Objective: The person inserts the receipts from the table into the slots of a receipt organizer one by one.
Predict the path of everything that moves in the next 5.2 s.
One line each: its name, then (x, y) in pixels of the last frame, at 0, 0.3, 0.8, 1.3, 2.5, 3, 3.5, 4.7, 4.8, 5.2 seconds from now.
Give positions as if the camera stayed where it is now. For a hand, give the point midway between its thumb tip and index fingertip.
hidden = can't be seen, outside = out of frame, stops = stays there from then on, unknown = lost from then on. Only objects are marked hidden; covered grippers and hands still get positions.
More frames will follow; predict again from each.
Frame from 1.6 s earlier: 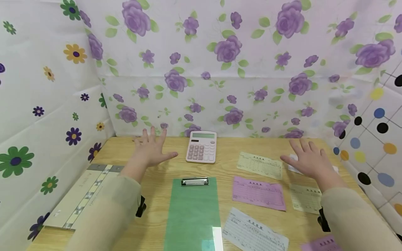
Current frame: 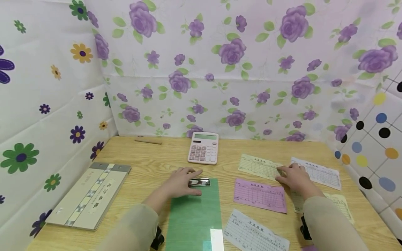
yellow receipt: (260, 167) (260, 166) (261, 165) (259, 167) (244, 180) (221, 198) (195, 207) (187, 210) (187, 209) (184, 205)
left hand: (200, 180) (201, 183) (200, 184) (200, 183) (200, 181) (194, 181) (190, 182) (188, 184) stops
right hand: (271, 172) (272, 172) (271, 172) (272, 169) (258, 174) (234, 186) (211, 193) (200, 194) stops

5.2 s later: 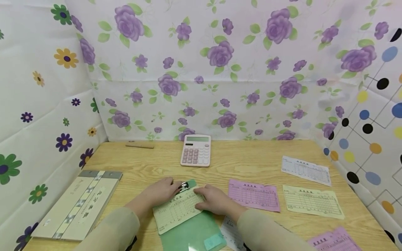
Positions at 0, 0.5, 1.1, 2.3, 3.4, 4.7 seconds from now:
right hand: (192, 196) (190, 192) (191, 188) (260, 195) (265, 194) (266, 186)

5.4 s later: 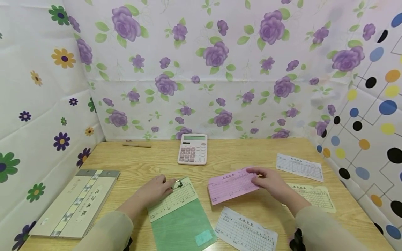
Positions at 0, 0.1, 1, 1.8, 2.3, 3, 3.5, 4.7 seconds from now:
pink receipt: (234, 185) (228, 187) (186, 204) (174, 208) (172, 206) (171, 203) (171, 199) (173, 199)
right hand: (244, 174) (239, 175) (197, 188) (187, 192) (185, 193) (185, 190) (183, 186) (212, 198)

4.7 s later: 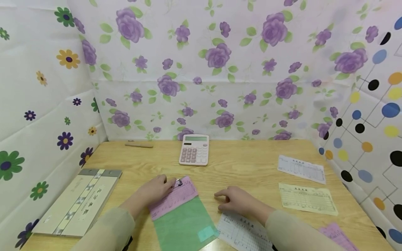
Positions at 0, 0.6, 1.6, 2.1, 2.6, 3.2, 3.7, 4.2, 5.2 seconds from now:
white receipt: (244, 234) (245, 229) (249, 211) (249, 211) (248, 207) (247, 205) (245, 205) (246, 204) (238, 196)
right hand: (213, 199) (235, 217) (243, 200) (256, 208) (256, 203) (257, 200) (256, 199) (256, 193) (250, 181)

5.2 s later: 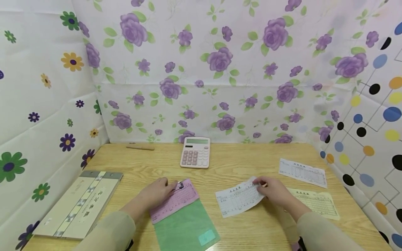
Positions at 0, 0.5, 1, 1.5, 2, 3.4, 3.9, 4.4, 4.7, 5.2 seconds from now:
white receipt: (241, 197) (233, 187) (212, 201) (188, 211) (175, 212) (174, 208) (173, 206) (173, 201) stops
right hand: (251, 184) (245, 174) (223, 185) (201, 192) (188, 194) (186, 194) (185, 192) stops

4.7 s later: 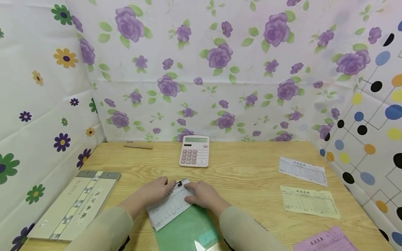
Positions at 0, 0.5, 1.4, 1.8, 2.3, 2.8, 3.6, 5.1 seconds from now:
pink receipt: (327, 241) (327, 241) (327, 241) (327, 241) (327, 241) (327, 241) (314, 246) (268, 221)
right hand: (183, 191) (182, 189) (187, 188) (210, 188) (245, 188) (276, 196) (288, 220) (236, 195)

